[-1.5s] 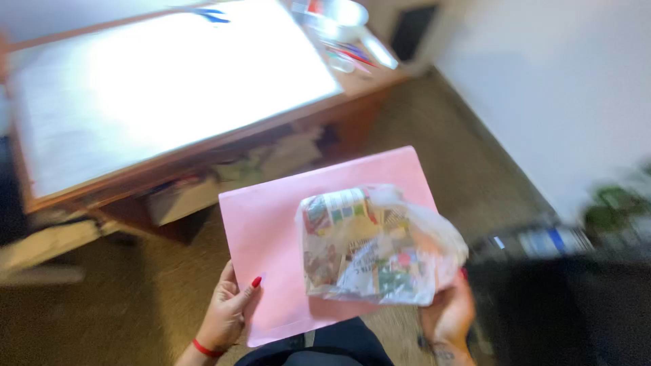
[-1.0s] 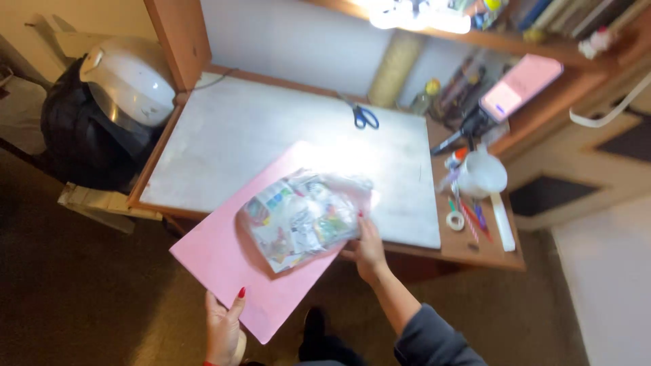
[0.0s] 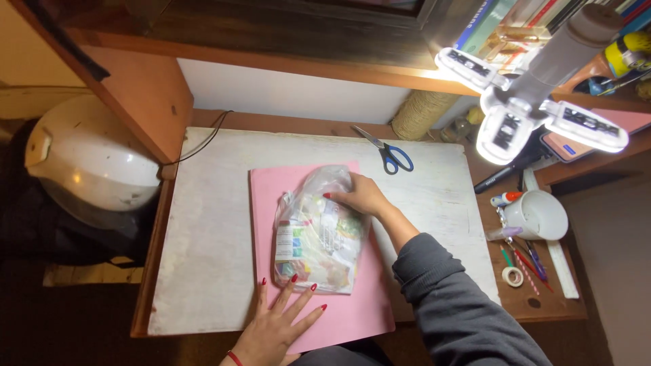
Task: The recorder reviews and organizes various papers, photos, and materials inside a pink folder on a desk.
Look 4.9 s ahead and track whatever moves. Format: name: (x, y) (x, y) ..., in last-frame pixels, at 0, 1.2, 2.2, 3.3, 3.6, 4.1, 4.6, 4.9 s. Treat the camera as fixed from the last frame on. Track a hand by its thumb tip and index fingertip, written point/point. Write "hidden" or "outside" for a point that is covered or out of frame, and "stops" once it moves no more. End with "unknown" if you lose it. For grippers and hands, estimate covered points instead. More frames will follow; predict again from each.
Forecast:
pink folder: (317, 259) (316, 242) (275, 242) (253, 238) (255, 245) (264, 249) (261, 250) (259, 243)
clear plastic bag of stickers: (320, 232) (454, 254) (410, 253) stops
left hand: (296, 358)/(322, 306) (294, 340)/(316, 284) (226, 334)/(241, 327) (257, 273)/(255, 262) (289, 208)/(281, 181) (289, 209)/(293, 190) (286, 175)/(298, 169) (289, 187)/(297, 170)
right hand: (331, 197)/(343, 181) (446, 282)/(443, 275) (349, 302)/(364, 265) (380, 266)/(371, 243) (383, 264)/(381, 244) (377, 286)/(375, 273) (371, 338)/(371, 322) (372, 346)/(369, 340)

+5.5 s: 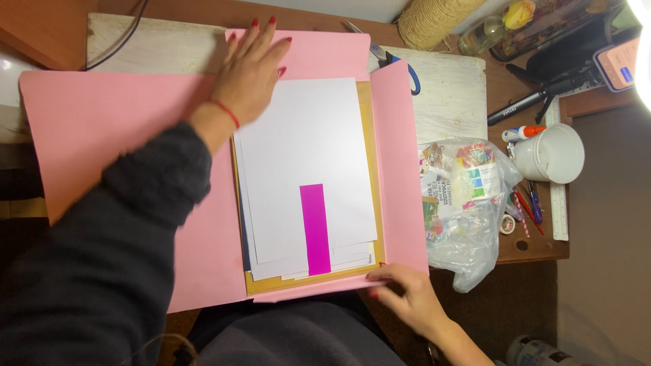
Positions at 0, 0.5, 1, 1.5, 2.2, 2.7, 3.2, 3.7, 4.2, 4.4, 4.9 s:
pink folder: (239, 183) (231, 202) stops
magenta paper strip: (315, 229) (315, 229) (299, 256) (292, 260) (300, 230) (184, 237) (163, 244) (150, 278) stops
plain white paper sheet: (305, 165) (305, 165) (298, 190) (294, 187) (299, 189) (176, 193) (161, 203) (141, 222) stops
L-shaped white paper offcut: hidden hidden hidden hidden (335, 118) (335, 118) (335, 118) (335, 118) (334, 129) (330, 128) (299, 127)
left hand: (277, 69)/(286, 39) (304, 279)/(283, 223) (312, 295)/(289, 238) (304, 282)/(324, 253) (297, 275)/(305, 236) (187, 273)/(200, 249) (199, 312)/(190, 264) (278, 179)/(281, 156) (280, 167)/(286, 111) (283, 175)/(286, 110) (266, 137)/(266, 110)
right hand: (375, 293)/(374, 276) (361, 235)/(375, 206) (370, 230)/(378, 210) (367, 229)/(364, 216) (351, 247)/(346, 220) (272, 248)/(260, 226) (330, 208)/(355, 154) (333, 210)/(358, 151) (354, 211)/(375, 158) (362, 199)/(386, 156) (358, 198)/(353, 181)

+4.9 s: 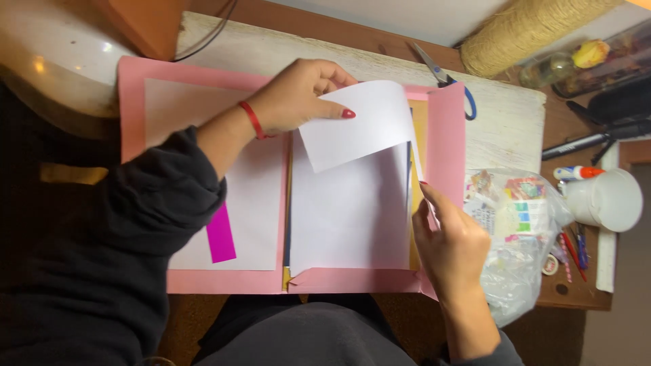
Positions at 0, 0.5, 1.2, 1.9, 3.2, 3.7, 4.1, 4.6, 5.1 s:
L-shaped white paper offcut: (371, 117) (250, 118) (245, 114) (268, 75) stops
white sheets with circular cutout: (346, 208) (346, 208) (346, 208) (346, 208) (430, 171) (425, 174) (416, 170) (409, 167) (401, 164)
left hand: (350, 117)/(354, 90) (209, 100)/(231, 77) (197, 88)/(203, 71) (355, 274)/(375, 222) (369, 269)/(370, 208) (341, 225)/(350, 196) (334, 222)/(335, 190) (340, 233)/(358, 208) (317, 230)/(355, 206)
right hand: (424, 204)/(425, 186) (316, 250)/(314, 197) (307, 280)/(306, 239) (402, 287)/(414, 272) (409, 256)/(406, 236) (405, 253)/(415, 229) (411, 250)/(428, 227) (414, 246)/(415, 229) (408, 249)/(427, 225)

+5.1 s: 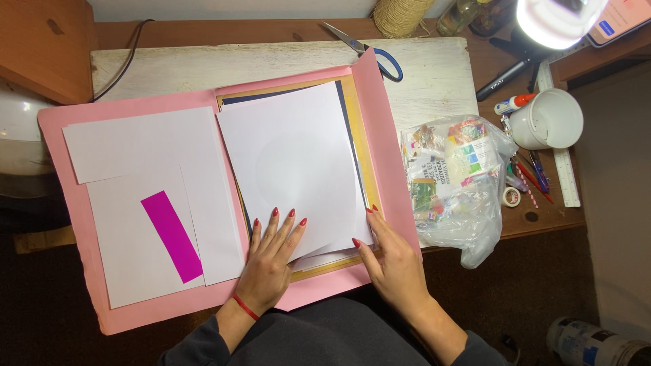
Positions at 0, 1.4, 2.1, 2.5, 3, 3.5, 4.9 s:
white sheets with circular cutout: (297, 173) (301, 177) (282, 185) (195, 202) (196, 191) (163, 202) (163, 202)
navy sheet with white backing sheet: (342, 104) (342, 104) (342, 104) (342, 104) (342, 104) (342, 104) (312, 181)
left hand: (280, 256)/(302, 221) (218, 225)/(225, 214) (254, 220)/(252, 212) (255, 262)/(266, 258) (257, 270)/(266, 266) (276, 265)/(273, 243) (334, 262)/(317, 220)
right hand: (360, 242)/(371, 213) (375, 166)/(375, 150) (373, 179)/(367, 174) (283, 126)/(272, 110) (264, 131)/(255, 110) (357, 180)/(363, 156) (398, 251)/(403, 237)

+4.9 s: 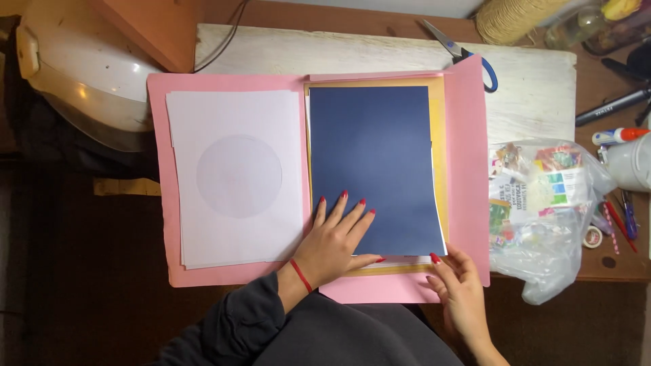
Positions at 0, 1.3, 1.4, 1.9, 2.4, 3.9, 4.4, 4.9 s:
navy sheet with white backing sheet: (374, 171) (350, 138) (328, 144) (320, 171) (330, 177) (278, 184) (263, 162) (263, 162)
"Portarretrato 15x21" printed insert: hidden (418, 208) (418, 208) (418, 208) (418, 208) (418, 208) (418, 208) (402, 205)
left hand: (378, 260)/(368, 212) (310, 199)/(313, 174) (292, 194)/(293, 174) (274, 187)/(293, 176) (293, 189)/(303, 166) (223, 187)/(226, 182) (242, 203)/(223, 176) (375, 249)/(380, 214)
right hand: (441, 261)/(445, 246) (327, 276)/(325, 261) (313, 284)/(311, 268) (315, 239)/(330, 175) (323, 249)/(331, 172) (259, 282)/(254, 210) (424, 202)/(420, 174) (420, 194)/(407, 147)

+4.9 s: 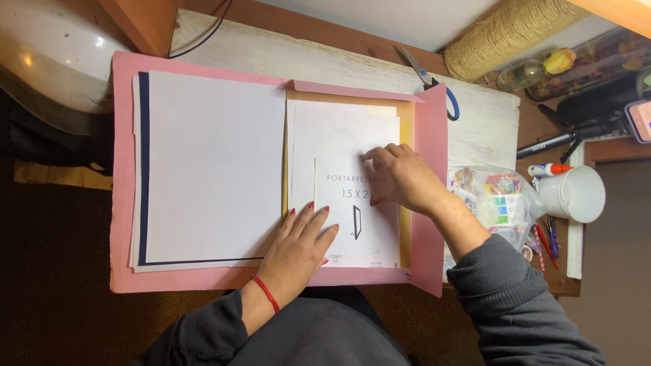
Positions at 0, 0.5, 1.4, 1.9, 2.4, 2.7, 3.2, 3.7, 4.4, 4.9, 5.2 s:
"Portarretrato 15x21" printed insert: (356, 219) (352, 221) (373, 275) (381, 280) (356, 247) (286, 198) (238, 183) (235, 163) stops
small white-backed photos: hidden hidden (348, 199) (348, 199) (348, 199) (348, 199) (375, 218) (382, 215) (376, 210) (354, 190) (335, 174)
left hand: (327, 257)/(335, 223) (320, 257)/(325, 225) (311, 272)/(320, 262) (317, 284)/(324, 265) (305, 247)/(312, 228) (257, 196)/(259, 190) (202, 184)/(197, 187) (203, 189)/(171, 177) (358, 256)/(358, 235) (331, 217)/(335, 217) (342, 217)/(315, 180)
right hand: (376, 206)/(366, 158) (381, 205)/(377, 173) (406, 281)/(393, 268) (388, 272)/(390, 256) (374, 247)/(374, 231) (383, 232)/(382, 213) (389, 239)/(394, 190) (388, 242)/(394, 201) (402, 249)/(404, 239) (388, 236)/(384, 222) (362, 243)/(362, 217)

